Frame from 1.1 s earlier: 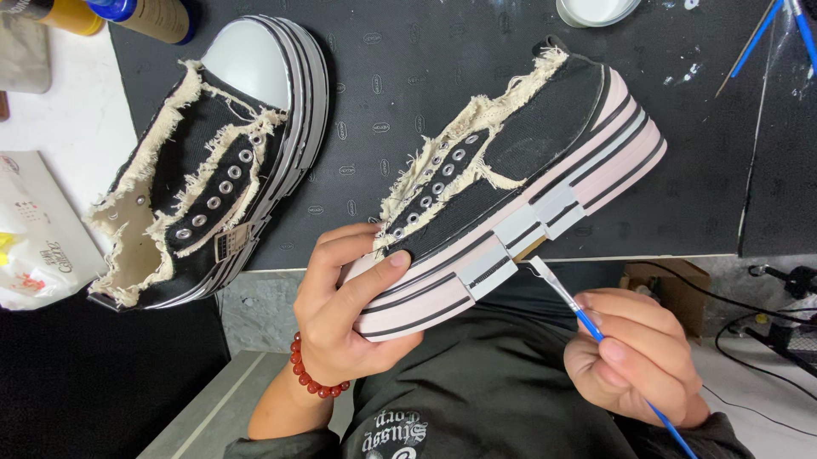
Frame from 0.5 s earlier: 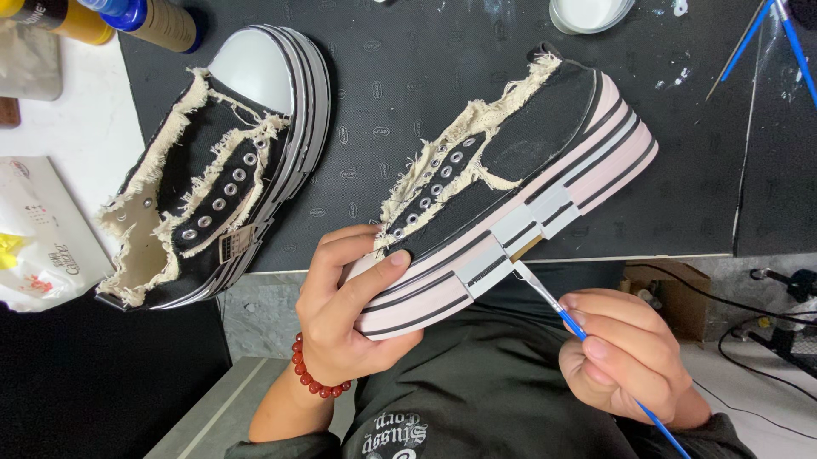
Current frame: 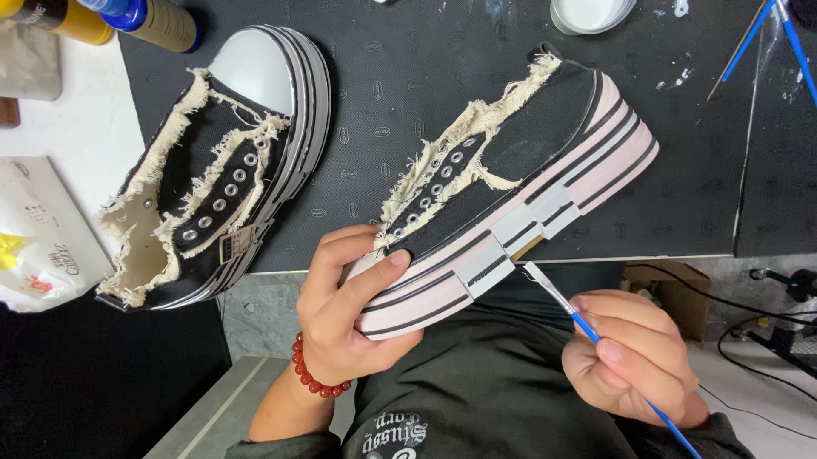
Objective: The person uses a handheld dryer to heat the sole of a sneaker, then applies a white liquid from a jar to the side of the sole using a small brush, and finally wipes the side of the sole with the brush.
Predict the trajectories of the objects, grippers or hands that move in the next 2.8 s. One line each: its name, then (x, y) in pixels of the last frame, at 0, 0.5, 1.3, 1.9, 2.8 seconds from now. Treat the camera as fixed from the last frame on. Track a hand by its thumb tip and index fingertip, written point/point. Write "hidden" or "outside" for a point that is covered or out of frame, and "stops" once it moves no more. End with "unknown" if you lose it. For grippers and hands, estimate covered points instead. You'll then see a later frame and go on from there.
black sneaker with pink striped sole: (503, 204) (503, 205) (503, 204) (502, 203) (495, 220)
small blue flat-tipped paintbrush: (610, 357) (604, 355) (603, 354) (606, 360) (802, 130)
left hand: (422, 309)/(403, 255) (422, 309)/(403, 256) (424, 307)/(404, 256) (423, 306)/(404, 255) (407, 302)/(385, 250)
right hand: (606, 357)/(614, 335) (594, 348)/(605, 325) (591, 346)/(604, 332) (595, 348)/(607, 335) (761, 106)/(788, 97)

